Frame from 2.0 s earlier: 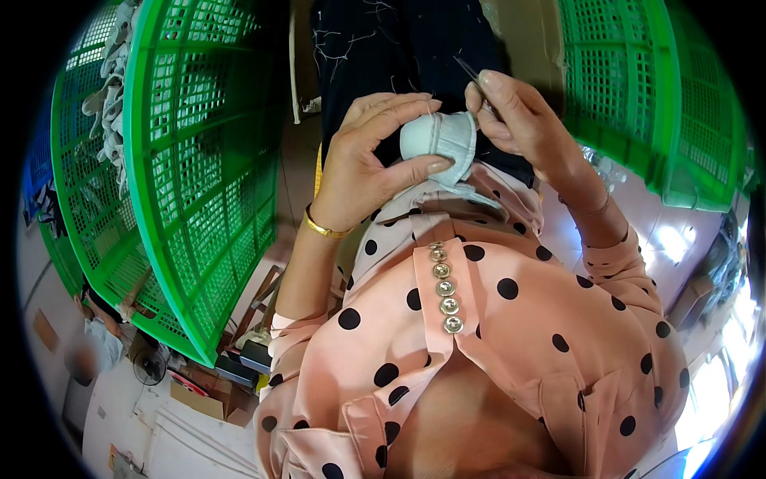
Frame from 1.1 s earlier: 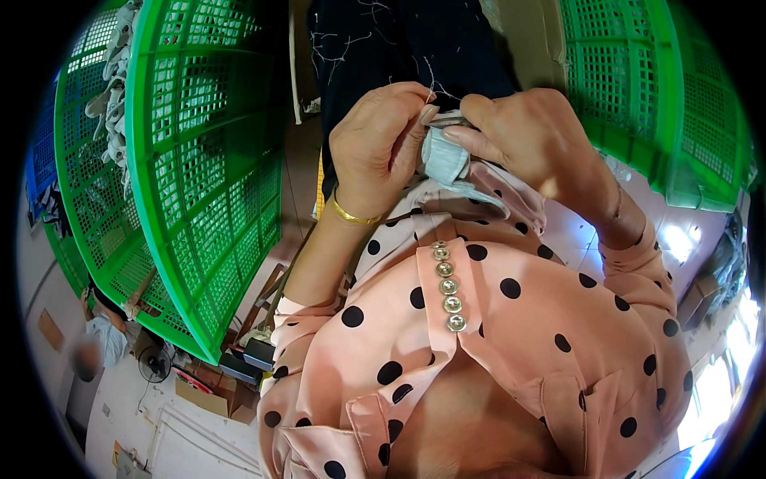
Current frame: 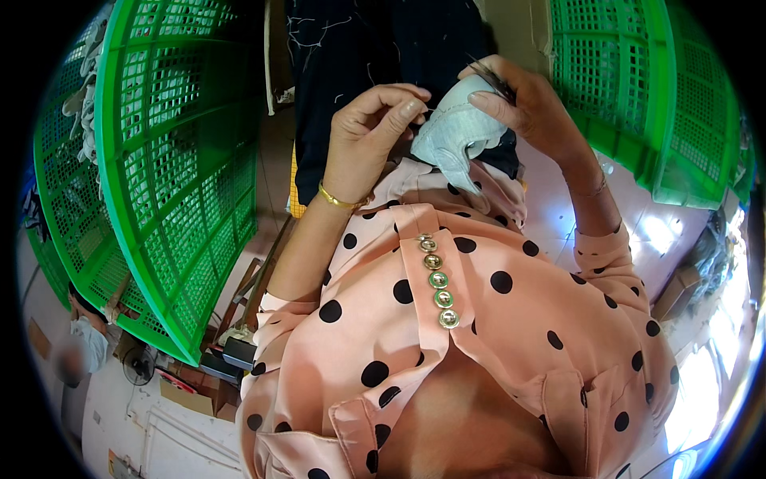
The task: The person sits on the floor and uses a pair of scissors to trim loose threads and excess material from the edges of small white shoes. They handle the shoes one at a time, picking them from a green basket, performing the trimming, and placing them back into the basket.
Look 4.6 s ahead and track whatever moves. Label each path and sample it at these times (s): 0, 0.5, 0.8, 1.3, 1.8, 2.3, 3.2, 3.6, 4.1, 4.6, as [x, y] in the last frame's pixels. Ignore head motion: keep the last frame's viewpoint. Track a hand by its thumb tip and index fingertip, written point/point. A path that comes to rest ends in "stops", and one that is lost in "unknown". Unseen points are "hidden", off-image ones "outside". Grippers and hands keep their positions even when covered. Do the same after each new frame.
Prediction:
metal thread snips: [493, 80] [490, 84] [489, 86] [491, 85] [491, 87] [483, 85] [484, 85] [487, 89] [489, 89] [497, 104]
left hand: [413, 100]/[423, 103] [417, 102]/[415, 75] [438, 122]/[434, 104] [426, 109]/[426, 102] [426, 113]/[427, 108] [431, 104]/[426, 109] [402, 82]/[410, 81] [432, 111]/[426, 109] [430, 86]/[427, 83] [460, 92]/[444, 124]
right hand: [470, 102]/[473, 78] [464, 104]/[480, 85] [462, 104]/[480, 85] [464, 104]/[480, 84] [463, 105]/[481, 84] [461, 103]/[478, 84] [463, 104]/[482, 87] [465, 106]/[483, 87] [468, 105]/[483, 89] [483, 121]/[502, 100]

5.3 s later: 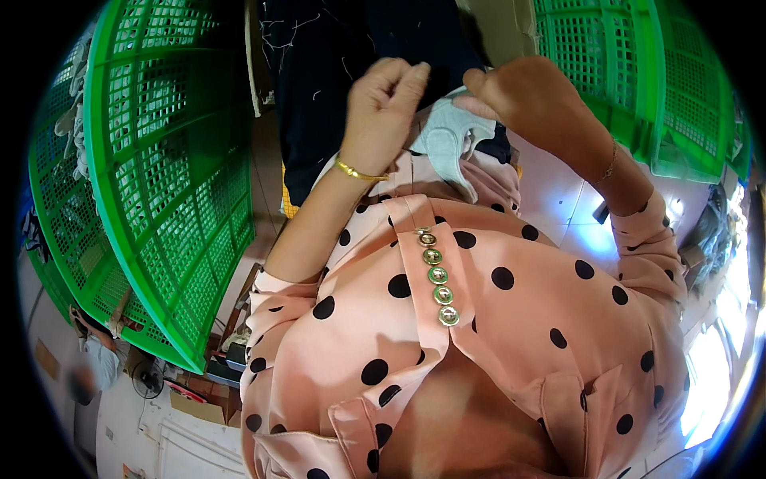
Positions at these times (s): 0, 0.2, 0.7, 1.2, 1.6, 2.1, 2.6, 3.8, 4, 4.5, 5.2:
small white fabric shoe: [451, 134] [450, 133] [436, 98] [424, 125] [423, 119] [411, 114] [406, 120] [383, 127] [386, 128] [388, 129] [391, 134]
metal thread snips: [497, 88] [503, 89] [520, 92] [459, 77] [460, 72] [411, 95] [437, 63] [410, 107] [411, 107] [423, 105] [411, 98]
left hand: [426, 75]/[419, 96] [397, 127]/[440, 97] [421, 115]/[426, 95] [410, 115]/[398, 104] [387, 90]/[390, 91] [378, 79]/[387, 81] [341, 70]/[358, 75] [351, 75]/[363, 88] [356, 79]/[365, 95] [348, 82]/[358, 101] [354, 89]/[369, 100]
right hand: [466, 105]/[499, 93] [451, 92]/[486, 80] [500, 117]/[488, 91] [433, 93]/[431, 108] [429, 87]/[455, 82] [413, 109]/[449, 98] [410, 74]/[434, 73] [404, 121]/[408, 98] [404, 113]/[418, 97] [419, 125]/[455, 104] [407, 113]/[439, 98]

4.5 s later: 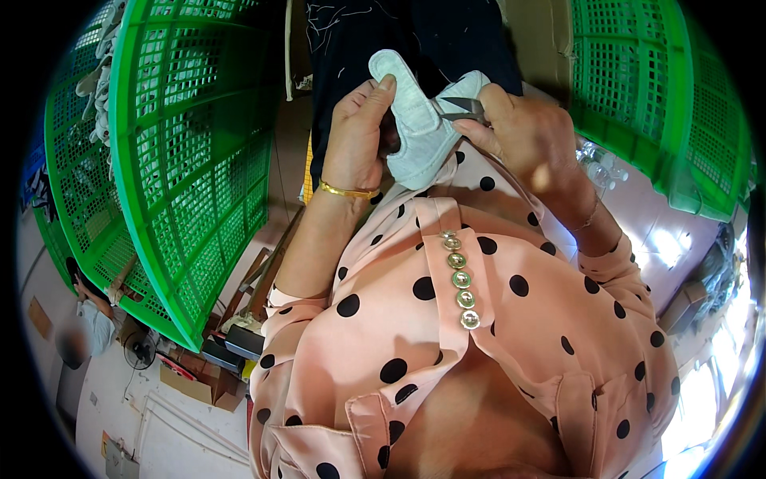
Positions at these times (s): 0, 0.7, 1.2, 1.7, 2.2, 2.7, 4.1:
small white fabric shoe: [425, 129] [427, 135] [438, 124] [440, 72] [441, 60] [429, 118] [437, 141]
metal thread snips: [463, 110] [452, 101] [489, 50] [502, 82] [524, 43] [477, 66] [500, 37]
left hand: [391, 77]/[398, 98] [396, 85]/[409, 98] [410, 83]/[405, 113] [438, 104]/[431, 84] [470, 114]/[446, 58] [392, 48]/[402, 72] [418, 78]/[421, 112]
right hand: [457, 129]/[494, 113] [448, 116]/[480, 106] [493, 62]/[501, 51] [435, 111]/[494, 89] [487, 55]/[485, 82] [456, 89]/[507, 66] [482, 34]/[488, 25]

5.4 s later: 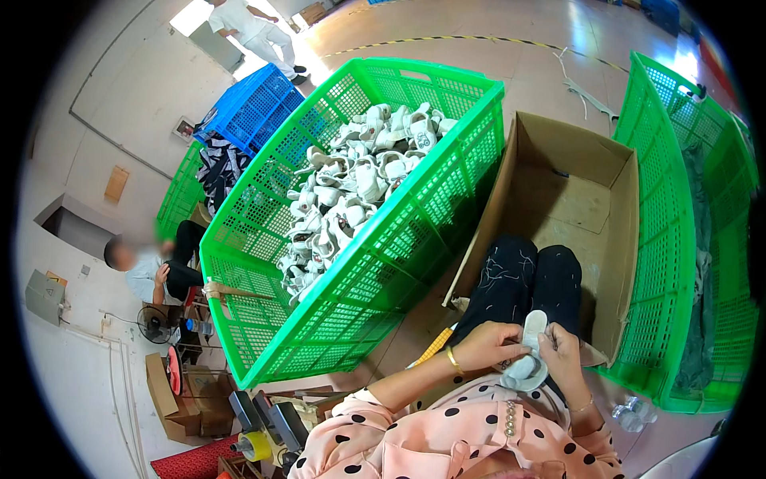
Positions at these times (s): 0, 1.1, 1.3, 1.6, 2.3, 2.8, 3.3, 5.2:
small white fabric shoe: [528, 359] [524, 370] [525, 371] [523, 372] [516, 371] [516, 374] [520, 374] [514, 371]
metal thread snips: [552, 340] [550, 347] [551, 346] [553, 349] [529, 355] [528, 356] [532, 356] [537, 355]
left hand: [527, 350]/[522, 349] [520, 351]/[523, 344] [517, 344]/[518, 339] [515, 356]/[516, 352] [515, 359]/[517, 356] [514, 361]/[515, 359] [518, 362]/[518, 360] [523, 346]/[515, 356]
right hand: [539, 337]/[547, 344] [533, 349]/[541, 356] [534, 348]/[536, 357] [534, 350]/[533, 355] [527, 363]/[551, 361] [529, 363]/[552, 360] [532, 361]/[555, 363] [531, 358]/[542, 346]

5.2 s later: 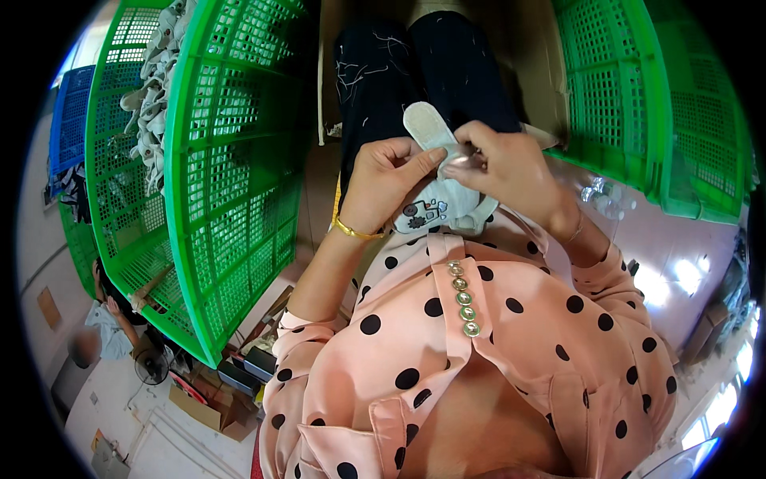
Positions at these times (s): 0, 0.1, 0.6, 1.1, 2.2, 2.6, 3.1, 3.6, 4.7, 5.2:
small white fabric shoe: [440, 192] [440, 189] [450, 168] [444, 138] [428, 131] [423, 144] [424, 145] [426, 148] [449, 146] [444, 145]
metal thread snips: [464, 159] [474, 156] [490, 96] [437, 80] [495, 60] [451, 102] [465, 106] [453, 108] [502, 110] [510, 103]
left hand: [438, 154]/[432, 170] [437, 150]/[430, 171] [436, 148]/[428, 148] [422, 121]/[416, 110] [396, 85]/[410, 106] [410, 89]/[422, 109] [387, 92]/[404, 110] [391, 95]/[404, 121] [438, 104]/[435, 115] [439, 105]/[435, 113]
right hand: [458, 165]/[467, 145] [460, 163]/[467, 145] [459, 95]/[464, 73] [428, 94]/[447, 65] [451, 71]/[470, 53] [438, 127]/[458, 94] [446, 127]/[490, 100] [448, 126]/[490, 114] [496, 117]/[485, 99] [485, 104]/[489, 95]

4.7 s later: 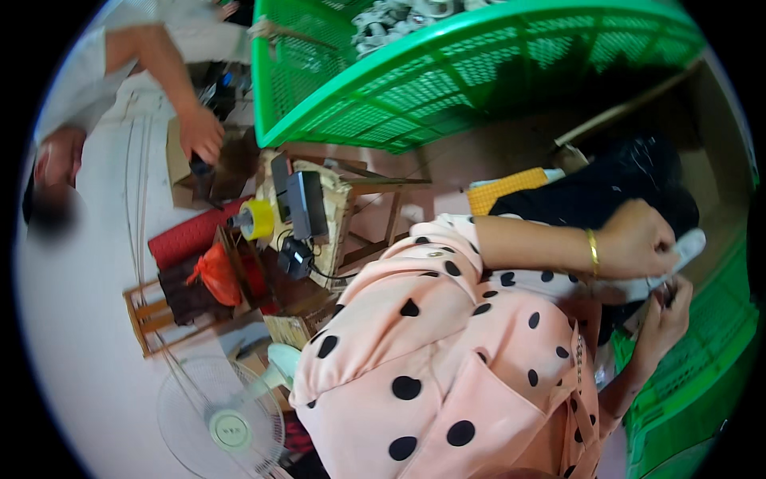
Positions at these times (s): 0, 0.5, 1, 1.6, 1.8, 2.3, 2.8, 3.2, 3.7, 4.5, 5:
small white fabric shoe: [646, 278] [641, 270] [656, 236] [654, 263] [646, 260] [644, 247] [648, 275] [643, 272] [622, 278] [617, 283] [605, 296]
metal thread snips: [667, 293] [668, 294] [689, 303] [684, 286] [681, 292] [677, 261] [669, 304] [654, 317] [646, 318] [625, 326] hidden
left hand: [671, 260]/[659, 257] [667, 257]/[656, 253] [667, 204]/[659, 211] [621, 296]/[647, 302] [610, 282]/[636, 289] [621, 249]/[627, 233] [638, 273]/[644, 268] [634, 293]/[643, 279] [597, 276]/[619, 272] [608, 266]/[618, 257] [605, 268]/[608, 266]
right hand: [660, 291]/[669, 278] [662, 278]/[665, 275] [690, 283]/[695, 275] [678, 272]/[664, 281] [674, 280]/[663, 281] [670, 251]/[675, 243] [664, 284]/[679, 265] [643, 301]/[660, 282] [633, 306]/[644, 287] [614, 314]/[635, 293] [589, 320]/[614, 310]

